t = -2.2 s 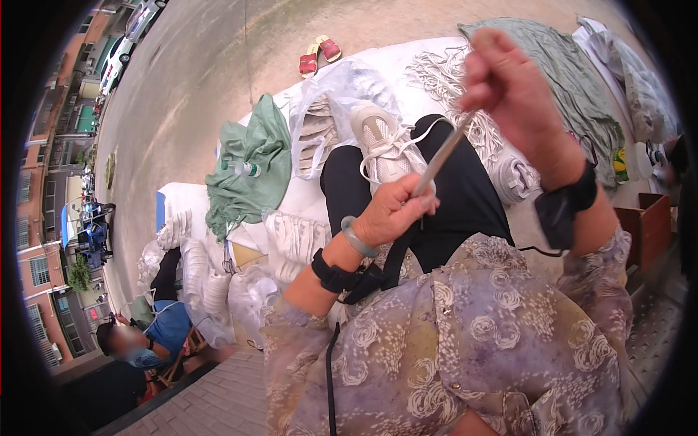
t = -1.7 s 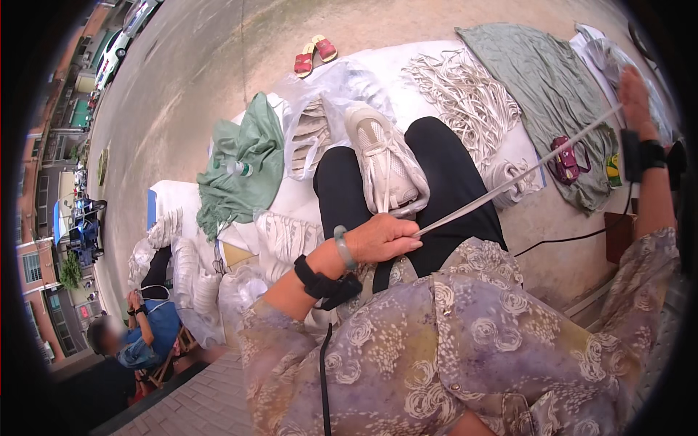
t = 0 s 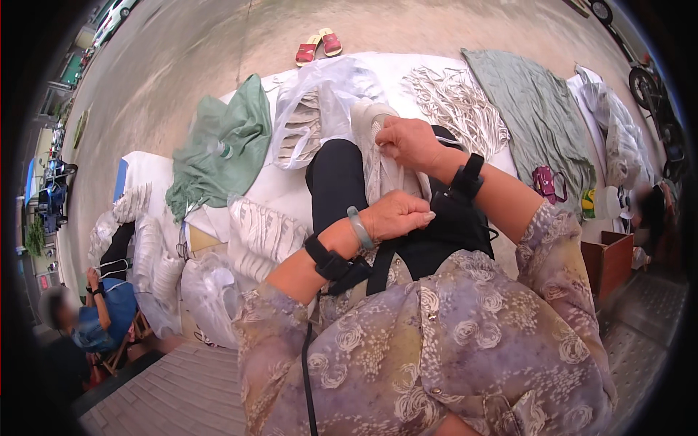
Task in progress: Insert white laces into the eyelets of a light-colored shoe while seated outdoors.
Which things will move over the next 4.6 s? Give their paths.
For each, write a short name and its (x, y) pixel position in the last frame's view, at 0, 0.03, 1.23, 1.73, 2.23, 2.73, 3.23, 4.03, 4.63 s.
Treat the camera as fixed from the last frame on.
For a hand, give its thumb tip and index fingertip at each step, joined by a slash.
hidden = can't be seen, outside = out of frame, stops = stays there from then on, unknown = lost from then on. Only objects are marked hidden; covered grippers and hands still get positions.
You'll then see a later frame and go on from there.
white shoelace: (390, 180) (390, 180) (396, 179) (393, 171) (386, 163) (388, 160) (387, 155) (407, 156) (407, 163)
left hand: (430, 217)/(419, 227) (429, 218)/(418, 227) (435, 224)/(423, 227) (428, 220)/(418, 229) (424, 215)/(415, 217) (418, 200)/(416, 201) (430, 183)/(427, 200) (456, 211)/(441, 217) (481, 238)/(474, 232)
right hand: (385, 146)/(384, 142) (385, 147)/(383, 143) (377, 150)/(378, 144) (393, 132)/(392, 132) (394, 144)/(398, 142) (388, 140)/(386, 141) (391, 142)/(399, 150) (375, 132)/(385, 131) (414, 181)/(407, 175)

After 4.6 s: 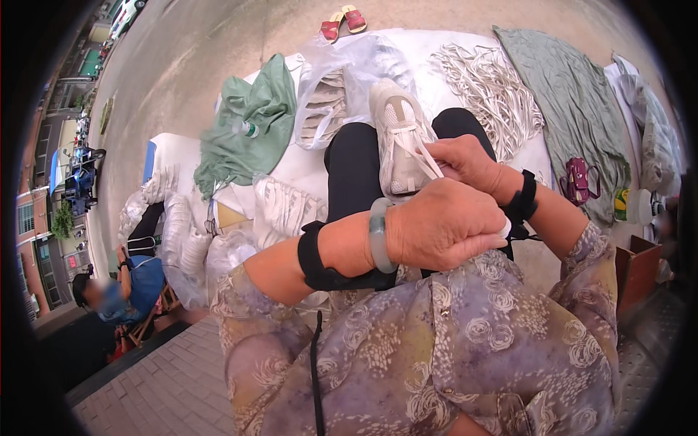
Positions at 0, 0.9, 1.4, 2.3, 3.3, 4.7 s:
light-colored sneaker: (402, 137) (407, 145) (406, 144) (450, 148) (409, 139) (406, 139)
white shoelace: (420, 153) (407, 141) (406, 141) (481, 133) (406, 134) (400, 130)
left hand: (491, 244)/(483, 237) (331, 224)/(340, 208) (371, 163)/(375, 143) (172, 214)/(171, 212) (402, 162)/(404, 160) (355, 130)/(356, 132)
right hand: (431, 169)/(425, 162) (544, 160)/(543, 154) (449, 157)/(445, 150) (673, 166)/(672, 158) (430, 135)/(426, 140) (423, 128)/(432, 129)

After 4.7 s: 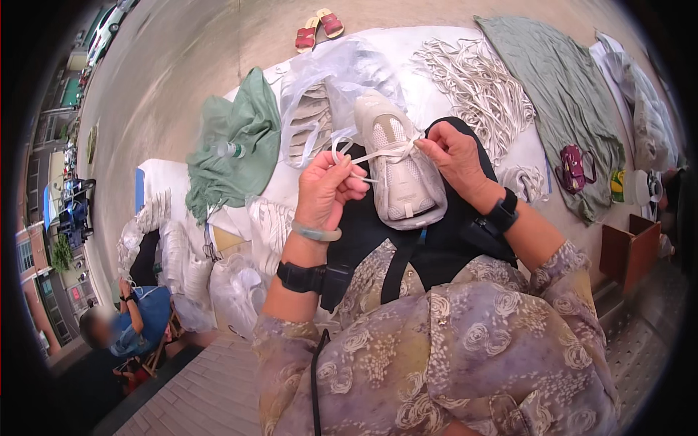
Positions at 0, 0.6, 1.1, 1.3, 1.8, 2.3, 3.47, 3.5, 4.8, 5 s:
white shoelace: (393, 152) (377, 155) (379, 156) (381, 155) (391, 152) (393, 153) (363, 157) (363, 157) (393, 157) (398, 159)
left hand: (345, 159)/(346, 160) (364, 169)/(371, 172) (364, 165)/(372, 168) (384, 178)/(387, 177) (369, 151)/(370, 161) (367, 156)/(368, 166) (376, 173)/(377, 165) (376, 173)/(378, 165) (351, 137)/(337, 129) (366, 163)/(368, 146)
right hand: (416, 146)/(426, 145) (392, 179)/(396, 179) (394, 183)/(397, 183) (394, 186)/(398, 186) (424, 167)/(426, 168) (436, 167)/(437, 172) (388, 175)/(392, 171) (387, 174)/(391, 170) (450, 180)/(447, 159) (434, 181)/(432, 163)

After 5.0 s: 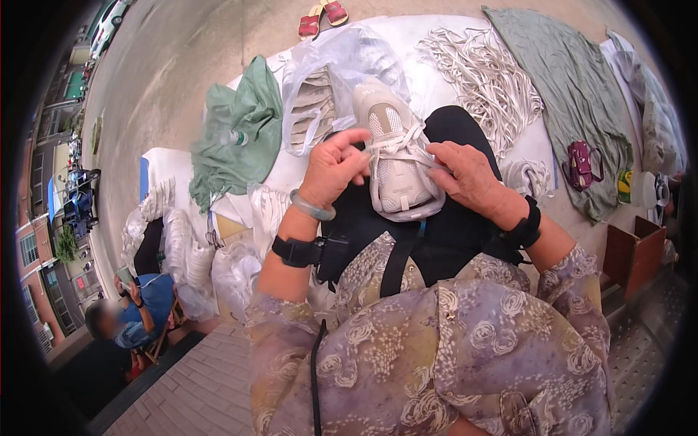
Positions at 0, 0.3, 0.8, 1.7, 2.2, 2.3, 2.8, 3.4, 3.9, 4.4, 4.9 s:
white shoelace: (396, 148) (394, 148) (402, 147) (401, 147) (397, 146) (398, 147) (415, 152) (391, 147) (397, 143) (410, 142) (409, 142)
left hand: (363, 152)/(365, 134) (342, 128)/(358, 124) (367, 134)/(374, 134) (386, 150)/(387, 148) (378, 149)/(379, 145) (383, 148)/(381, 146) (397, 142)/(394, 142) (359, 154)/(364, 142) (382, 160)/(376, 154) (406, 156)/(406, 146) (407, 157)/(404, 147)
right hand: (433, 172)/(431, 153) (435, 162)/(440, 160) (502, 177)/(510, 178) (417, 164)/(405, 142) (417, 162)/(417, 149) (416, 162)/(414, 149) (414, 167)/(411, 151) (417, 166)/(415, 151) (422, 140)/(425, 126) (420, 162)/(425, 148) (419, 157)/(420, 150)

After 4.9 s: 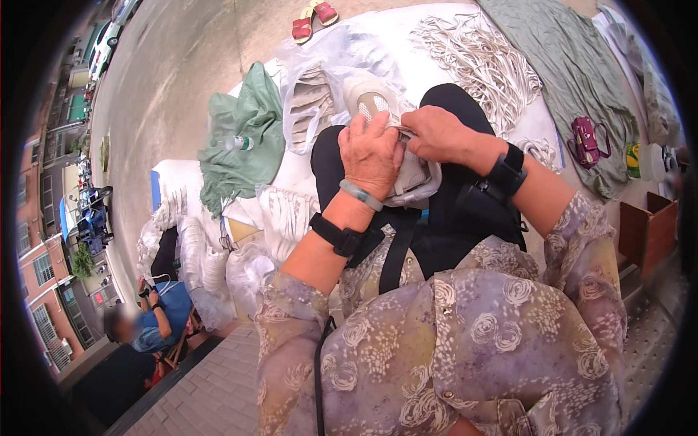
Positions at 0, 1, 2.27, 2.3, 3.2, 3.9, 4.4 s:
white shoelace: (400, 128) (386, 134) (391, 135) (391, 135) (385, 142) stops
left hand: (399, 143)/(395, 132) (274, 224)/(272, 221) (375, 150)/(362, 157) (371, 156)/(359, 163) (323, 236)/(319, 245) (385, 190)/(372, 165) (352, 186)/(341, 171)
right hand: (411, 141)/(413, 134) (420, 143)/(428, 137) (426, 116)/(420, 108) (425, 118)/(418, 109) (420, 138)/(431, 137) (412, 148)/(424, 140) (419, 143)/(419, 127)

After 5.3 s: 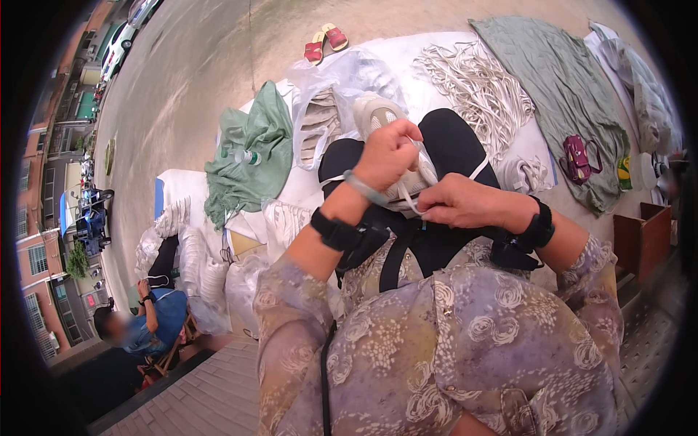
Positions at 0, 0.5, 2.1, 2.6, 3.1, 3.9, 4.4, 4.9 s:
white shoelace: (406, 194) (393, 153) (399, 137) (399, 147) (400, 143) (401, 142) (398, 138) (387, 149)
left hand: (409, 147)/(414, 138) (246, 212)/(244, 188) (193, 258)/(196, 268) (371, 176)/(377, 185) (409, 170)/(409, 170) (406, 167)/(407, 167) (365, 139)/(374, 133) (326, 152)/(335, 148)
right hand: (432, 217)/(429, 216) (531, 171)/(534, 171) unknown

